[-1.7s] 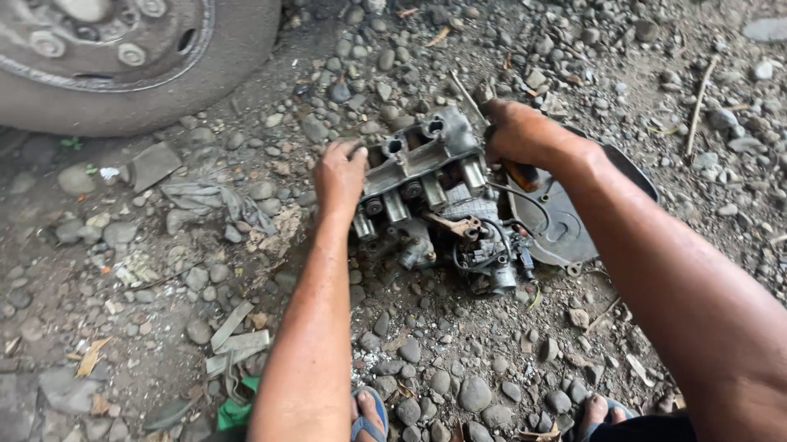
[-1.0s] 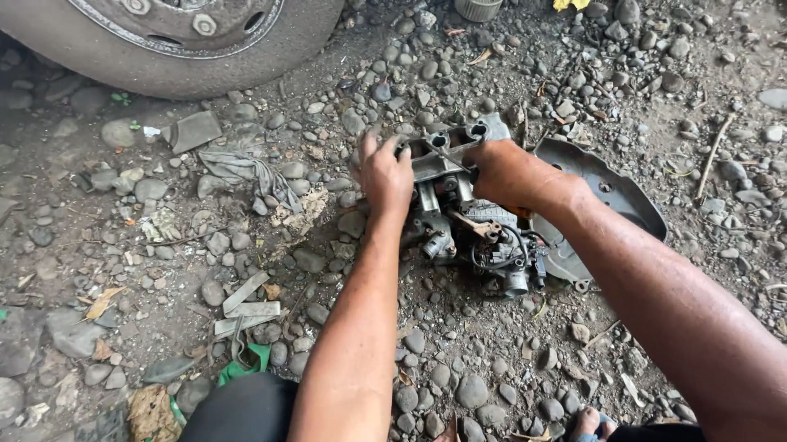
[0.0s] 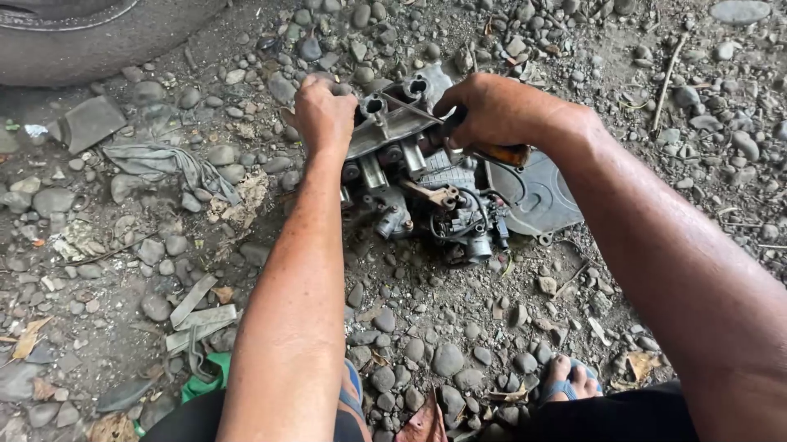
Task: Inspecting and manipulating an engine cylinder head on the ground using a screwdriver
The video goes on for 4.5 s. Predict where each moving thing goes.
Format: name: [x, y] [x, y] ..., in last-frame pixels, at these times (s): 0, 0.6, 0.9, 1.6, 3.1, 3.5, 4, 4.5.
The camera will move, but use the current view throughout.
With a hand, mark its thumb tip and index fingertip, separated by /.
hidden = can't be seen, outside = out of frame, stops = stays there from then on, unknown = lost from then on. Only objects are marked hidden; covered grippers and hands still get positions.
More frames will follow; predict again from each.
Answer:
orange and black screwdriver: [453, 123] [487, 144] [513, 159] [528, 153] [450, 120] [447, 114] [463, 129] [481, 132]
left hand: [345, 92]/[348, 98] [315, 148]/[316, 153] [305, 195]/[292, 208] [449, 241]/[457, 219] [445, 199]/[454, 196] [444, 200]/[451, 198] [428, 204]/[439, 205] [441, 202]/[448, 202]
right hand: [453, 144]/[437, 129] [495, 162]/[460, 138] [525, 180]/[473, 156] [546, 171]/[499, 147] [450, 137]/[445, 95] [449, 128]/[443, 105] [460, 139]/[432, 100] [447, 140]/[463, 120]

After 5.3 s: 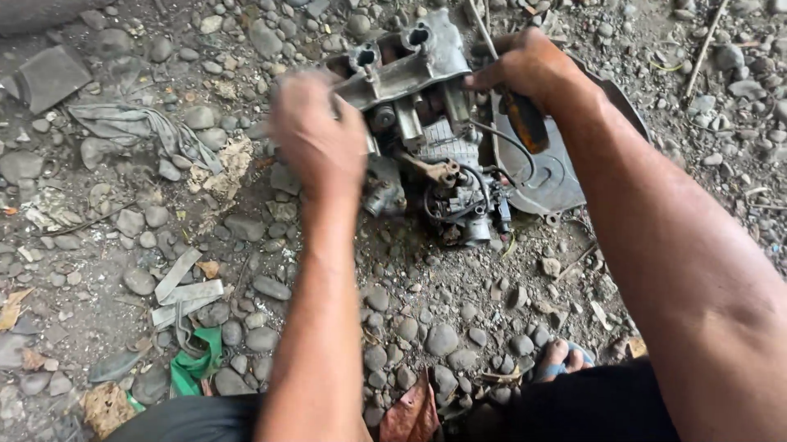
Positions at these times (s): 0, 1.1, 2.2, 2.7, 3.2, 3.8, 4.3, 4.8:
metal engine cylinder head assembly: [393, 98] [375, 90] [369, 85] [375, 88] [342, 90] [326, 82] [328, 88] [344, 87]
orange and black screwdriver: [504, 76] [491, 78] [518, 35] [448, 145] [460, 188] [410, 22] [400, 37] [446, 63]
left hand: [341, 99]/[345, 93] [308, 27]/[299, 34] [317, 102]/[272, 54] [323, 109]/[274, 94] [324, 90]/[275, 107] [276, 95]/[278, 131] [274, 103]/[277, 132] [274, 104]/[262, 120]
right hand: [471, 85]/[479, 57] [457, 47]/[468, 63] [502, 45]/[510, 27] [434, 177]/[412, 131] [463, 216]/[432, 178] [388, 46]/[390, 12] [378, 48]/[388, 37] [419, 84]/[430, 67]

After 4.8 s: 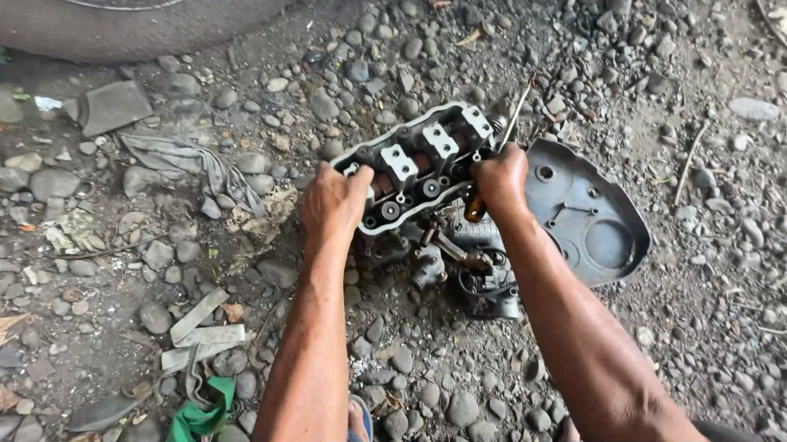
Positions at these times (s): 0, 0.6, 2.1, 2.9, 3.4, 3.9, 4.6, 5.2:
metal engine cylinder head assembly: [416, 166] [458, 215] [426, 188] [428, 190] [424, 191] [424, 187] [417, 212] [448, 234]
orange and black screwdriver: [498, 157] [526, 267] [483, 255] [532, 213] [635, 244] [520, 169] [524, 191] [563, 240]
left hand: [371, 176]/[343, 184] [428, 200]/[395, 179] [380, 205]/[358, 208] [372, 196]/[345, 197] [376, 198]/[341, 202] [388, 211]/[346, 209] [359, 215]/[336, 204] [401, 222]/[374, 209]
right hand: [473, 171]/[482, 157] [502, 254]/[512, 249] [475, 266]/[475, 260] [532, 252]/[533, 237] [612, 253]/[613, 245] [498, 139]/[504, 139] [496, 173]/[508, 164] [531, 231]/[535, 228]

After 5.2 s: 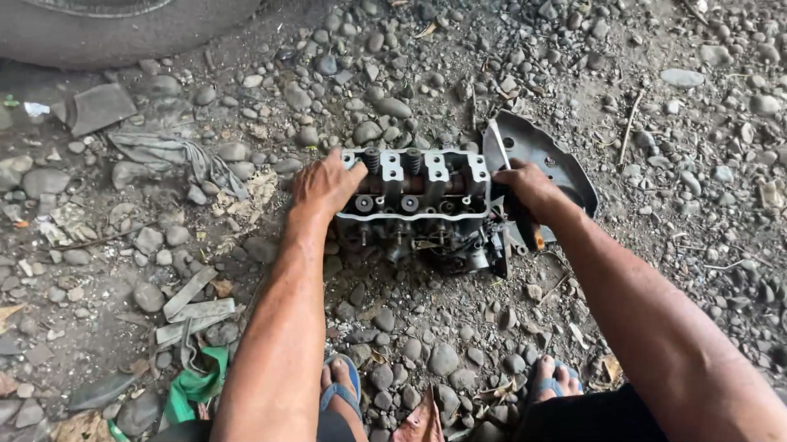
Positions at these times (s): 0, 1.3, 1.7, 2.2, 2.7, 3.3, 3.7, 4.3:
metal engine cylinder head assembly: [412, 184] [405, 203] [403, 201] [403, 198] [407, 201] stops
orange and black screwdriver: [514, 184] [465, 206] [421, 220] [418, 213] [448, 266] [442, 263] [441, 263] [440, 256]
left hand: [365, 168]/[343, 165] [352, 174]/[336, 167] [352, 193]/[354, 176] [346, 170]/[347, 171] [364, 165]/[351, 165] [349, 179]/[355, 170] stops
right hand: [485, 179]/[491, 178] [432, 213]/[427, 198] [401, 237]/[401, 222] [427, 253]/[407, 222] [452, 314]/[443, 263] [445, 296]/[438, 261] [444, 303]/[434, 265] [448, 295]/[436, 254]

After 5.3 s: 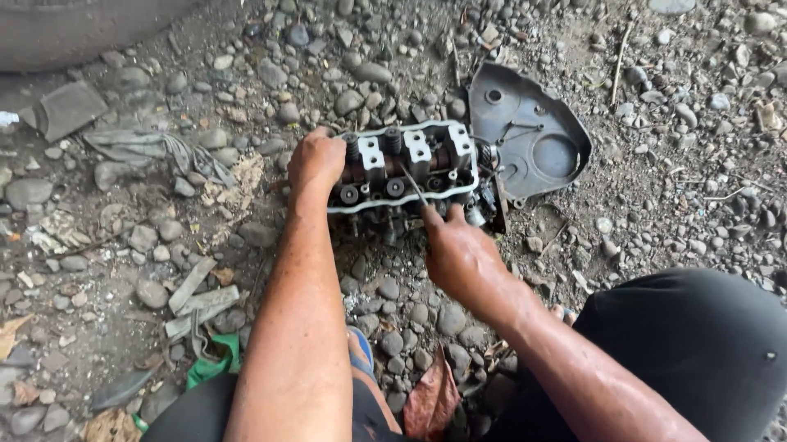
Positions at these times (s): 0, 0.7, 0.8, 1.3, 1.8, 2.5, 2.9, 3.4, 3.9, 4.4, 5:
orange and black screwdriver: [430, 211] [428, 205] [432, 210] [465, 220] [459, 218] [456, 216] [449, 210] [454, 207] [465, 210] [455, 208] [456, 221]
left hand: [330, 147]/[335, 138] [334, 147]/[334, 138] [333, 147]/[332, 137] [331, 149]/[333, 137] [343, 173]/[315, 155] [343, 181]/[313, 166] [341, 177]/[316, 169] [343, 179]/[318, 169] [340, 174]/[315, 163] stops
right hand: [440, 250]/[425, 218] [432, 253]/[417, 210] [436, 253]/[423, 208] [454, 251]/[453, 206] [454, 250]/[446, 202] [448, 245]/[445, 204] [444, 241]/[446, 200] [445, 225]/[451, 181] [455, 217]/[452, 175] [450, 207]/[445, 162] [438, 225]/[444, 170]

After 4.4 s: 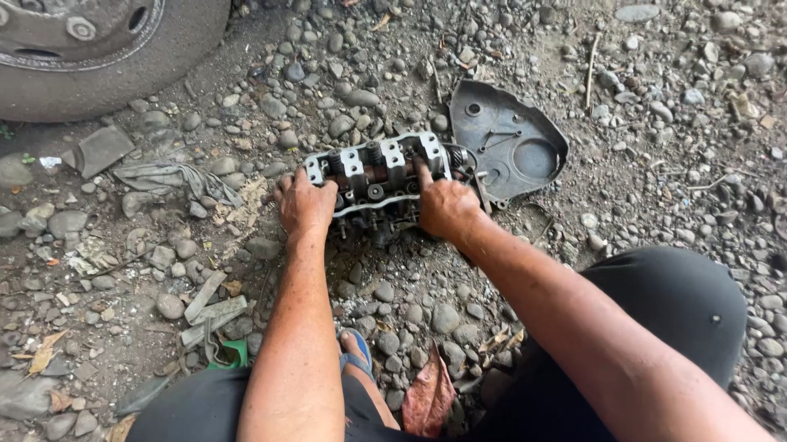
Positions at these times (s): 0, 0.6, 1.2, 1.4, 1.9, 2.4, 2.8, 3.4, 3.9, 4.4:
orange and black screwdriver: [439, 209] [440, 221] stops
right hand: [433, 207]/[426, 168] [424, 225]/[426, 175] [424, 233]/[424, 184] [425, 226]/[425, 178] [425, 221]/[427, 176] [426, 220]/[428, 178] [428, 211]/[426, 172] [430, 213]/[426, 177] [429, 215]/[425, 177] [434, 217]/[430, 181]

